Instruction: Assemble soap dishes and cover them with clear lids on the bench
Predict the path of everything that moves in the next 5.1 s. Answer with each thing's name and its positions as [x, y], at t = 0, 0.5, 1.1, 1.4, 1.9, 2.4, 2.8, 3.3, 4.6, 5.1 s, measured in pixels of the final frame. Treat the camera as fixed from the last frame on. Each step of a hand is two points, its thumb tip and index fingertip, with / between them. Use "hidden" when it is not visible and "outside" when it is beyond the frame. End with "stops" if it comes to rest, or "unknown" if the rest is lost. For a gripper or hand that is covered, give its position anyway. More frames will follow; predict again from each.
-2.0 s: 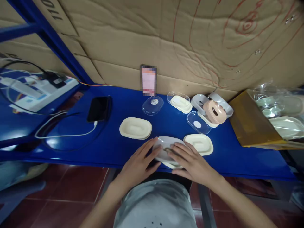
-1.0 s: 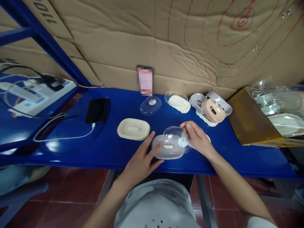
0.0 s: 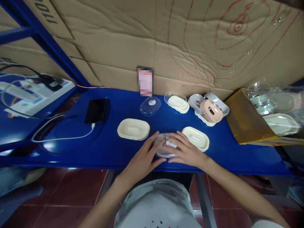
gray slotted soap tray: [168, 146] [169, 145] [167, 122] stops
pink slotted soap tray: [211, 111] [211, 111] [211, 111] [212, 111] [203, 134] [184, 142] [176, 147] [171, 148] [180, 151] [179, 152]
clear lid with sticker: [168, 144] [169, 144] [168, 120] stops
clear lid with sticker: [175, 99] [175, 99] [175, 99] [175, 99] [175, 99] [175, 99] [175, 99] [175, 99] [179, 150] [178, 151]
cream soap dish base: [196, 139] [196, 139] [179, 152] [166, 148] [174, 149] [173, 151] [174, 149] [170, 149] hidden hidden
left hand: [163, 158]/[166, 140] [165, 156]/[167, 140] [179, 165]/[183, 154] [163, 157]/[169, 145] [169, 161]/[175, 146] [168, 159]/[171, 137] [168, 162]/[173, 146] [161, 161]/[166, 147] [173, 162]/[177, 141] [170, 163]/[174, 141]
right hand: [169, 162]/[163, 147] [173, 159]/[166, 144] [196, 142]/[193, 129] [208, 118]/[207, 110] [211, 140]/[209, 131] [188, 155]/[181, 145] [185, 160]/[175, 150] [212, 119]/[211, 112] [180, 168]/[175, 147] [177, 163]/[171, 146]

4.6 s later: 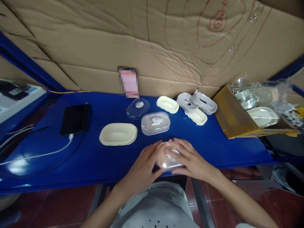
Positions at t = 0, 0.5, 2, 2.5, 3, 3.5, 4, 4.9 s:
pink slotted soap tray: [169, 156] [168, 157] [170, 157] [183, 147] [186, 127] [183, 124] stops
gray slotted soap tray: [187, 102] [187, 102] [187, 102] [187, 102] [187, 102] [190, 104] [195, 128] [165, 148]
clear lid with sticker: [169, 154] [168, 155] [170, 156] [183, 145] [187, 125] [184, 123] stops
clear lid with sticker: [138, 108] [138, 108] [138, 108] [138, 108] [139, 107] [138, 113] [135, 115] [133, 114]
cream soap dish base: [118, 134] [118, 134] [118, 134] [118, 134] [118, 134] [118, 134] [118, 134] [117, 145]
left hand: [164, 166]/[167, 144] [162, 168]/[164, 144] [164, 168]/[168, 145] [148, 145]/[154, 133] [137, 119]/[140, 114] [139, 122]/[136, 110] [134, 119]/[131, 112] [122, 156]/[126, 141]
right hand: [172, 172]/[165, 151] [169, 167]/[162, 149] [171, 172]/[165, 151] [185, 155]/[183, 140] [185, 133]/[185, 119] [189, 113]/[191, 106] [199, 148]/[200, 136] [183, 158]/[178, 148]

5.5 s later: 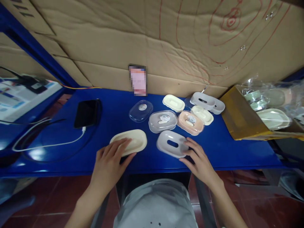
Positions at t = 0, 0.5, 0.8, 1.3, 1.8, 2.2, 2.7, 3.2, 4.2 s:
gray slotted soap tray: [173, 144] [164, 149] [161, 150] [161, 152] [168, 146] [168, 146] [169, 147] [168, 147] [148, 144]
clear lid with sticker: [141, 111] [141, 111] [141, 111] [141, 111] [142, 111] [135, 122] [168, 144] [168, 145] [148, 142]
cream soap dish base: [129, 142] [161, 159] [161, 151] [161, 152] [168, 146] [168, 146] hidden hidden hidden
left hand: [133, 151]/[131, 140] [162, 162]/[162, 143] [154, 162]/[158, 146] [151, 162]/[156, 152] [142, 128]/[142, 116] [134, 130]/[130, 121] [161, 156]/[167, 145] [164, 160]/[167, 137] [145, 154]/[142, 136]
right hand: [181, 159]/[182, 155] [170, 170]/[166, 156] [169, 166]/[162, 157] [166, 167]/[161, 160] [174, 162]/[168, 151] [175, 160]/[173, 144] [176, 159]/[176, 142] [174, 161]/[177, 142] [189, 126]/[183, 116]

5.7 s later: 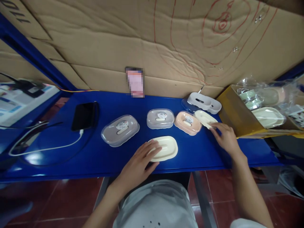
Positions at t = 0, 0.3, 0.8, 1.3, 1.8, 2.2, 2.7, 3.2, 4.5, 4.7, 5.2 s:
gray slotted soap tray: [199, 101] [199, 101] [199, 101] [199, 101] [199, 101] [171, 144] [163, 148] [154, 139] stops
clear lid with sticker: [189, 104] [189, 104] [189, 104] [189, 104] [189, 104] [189, 104] [189, 104] [194, 108] [197, 149] [183, 155] [181, 150]
cream soap dish base: [162, 148] [161, 148] [161, 147] [161, 147] [162, 147] [158, 150] [163, 147] [154, 138] stops
cream soap dish base: [206, 119] [211, 127] [213, 133] [212, 137] [212, 137] [212, 137] [212, 137] [212, 137] [195, 150] [182, 156] [180, 152]
left hand: [156, 161]/[163, 148] [155, 160]/[161, 150] [154, 159]/[158, 159] [155, 159]/[158, 158] [155, 159]/[159, 155] [154, 159]/[154, 141] [157, 158]/[158, 149] [147, 152]/[151, 145] [159, 161]/[165, 155] [168, 164]/[175, 159] [171, 161]/[177, 154]
right hand: [211, 129]/[209, 126] [216, 139]/[214, 135] [215, 146]/[215, 141] [206, 119]/[199, 115] [201, 108]/[200, 102] [183, 158]/[172, 152] [170, 161]/[161, 155] [193, 115]/[192, 112] [195, 161]/[196, 148] [184, 168]/[182, 152] [184, 166]/[182, 149]

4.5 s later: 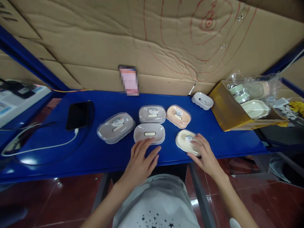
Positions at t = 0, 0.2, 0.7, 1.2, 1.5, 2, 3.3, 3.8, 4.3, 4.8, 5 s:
gray slotted soap tray: [202, 101] [202, 101] [202, 101] [202, 101] [202, 101] [202, 101] [183, 143] [172, 148] [169, 147] [166, 149] [166, 150]
clear lid with sticker: [189, 141] [176, 146] [174, 143] [175, 144] [177, 136] [147, 131] [146, 127] stops
clear lid with sticker: hidden hidden hidden hidden hidden hidden [200, 104] [200, 104] [201, 115] [165, 148] [165, 149]
cream soap dish base: [189, 143] [176, 148] [175, 145] [175, 146] [175, 147] [175, 147] [173, 148] [172, 147] [168, 146] hidden hidden
left hand: [155, 155]/[160, 149] [164, 157]/[170, 152] [167, 154]/[172, 148] [166, 154]/[172, 149] [149, 144]/[150, 132] [144, 143]/[141, 129] [168, 156]/[170, 146] [164, 158]/[167, 151] [162, 159]/[166, 146] [162, 159]/[163, 139] [161, 159]/[163, 140]
right hand: [189, 154]/[190, 141] [179, 160]/[177, 145] [179, 159]/[176, 142] [178, 159]/[175, 144] [180, 151]/[179, 134] [155, 143]/[145, 130] [187, 159]/[181, 148] [194, 141]/[188, 132] [200, 122]/[204, 114] [175, 159]/[168, 148] [176, 161]/[168, 153]

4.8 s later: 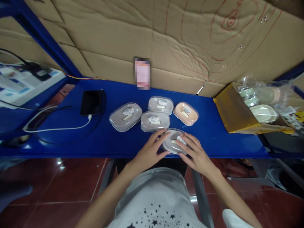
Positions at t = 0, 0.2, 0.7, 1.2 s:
right hand: [181, 152]/[176, 141] [181, 155]/[176, 145] [180, 155]/[174, 145] [176, 157]/[172, 144]

